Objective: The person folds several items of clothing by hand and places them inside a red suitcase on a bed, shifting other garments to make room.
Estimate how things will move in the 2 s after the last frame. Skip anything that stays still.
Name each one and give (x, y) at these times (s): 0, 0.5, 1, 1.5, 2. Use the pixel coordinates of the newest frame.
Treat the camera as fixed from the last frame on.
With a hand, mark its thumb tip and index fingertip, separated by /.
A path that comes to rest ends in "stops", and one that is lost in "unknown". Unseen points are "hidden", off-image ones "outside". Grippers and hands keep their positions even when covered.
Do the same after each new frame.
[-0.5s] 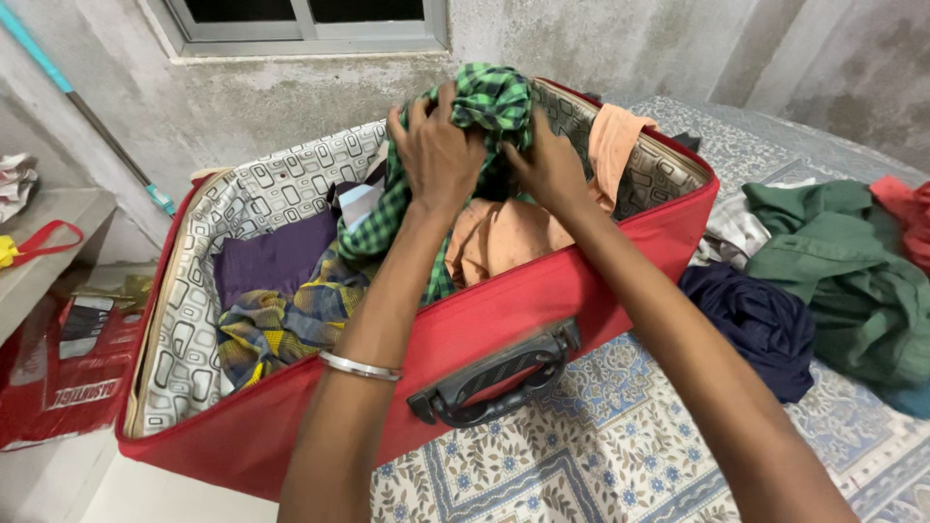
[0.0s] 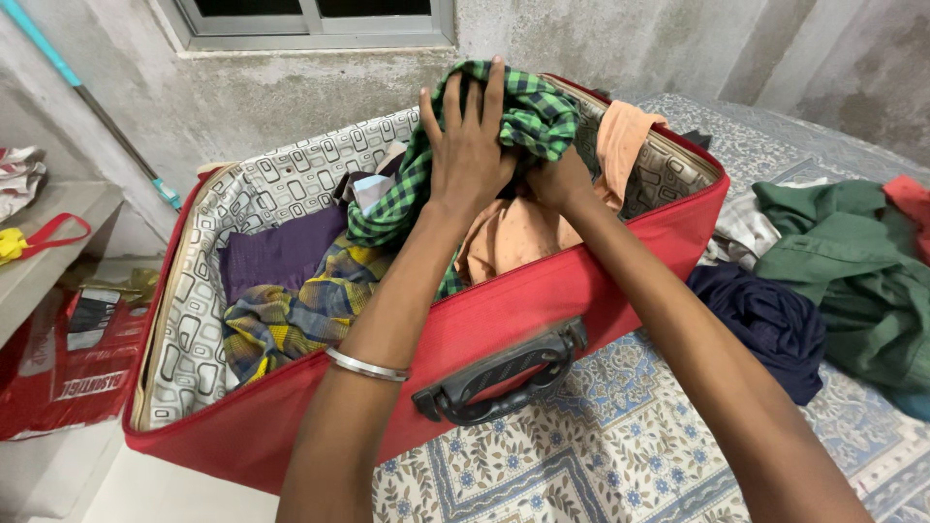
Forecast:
green and black checked shirt: (472, 134) (467, 158) (488, 130) (482, 134) (455, 171)
left hand: (508, 150)/(495, 63) (509, 167)/(488, 98) (480, 150)/(479, 83) (491, 146)/(485, 87) (496, 222)/(482, 214)
right hand: (520, 175)/(522, 149) (530, 178)/(542, 180) (534, 125)/(539, 108) (516, 153)/(528, 109) (523, 218)/(530, 209)

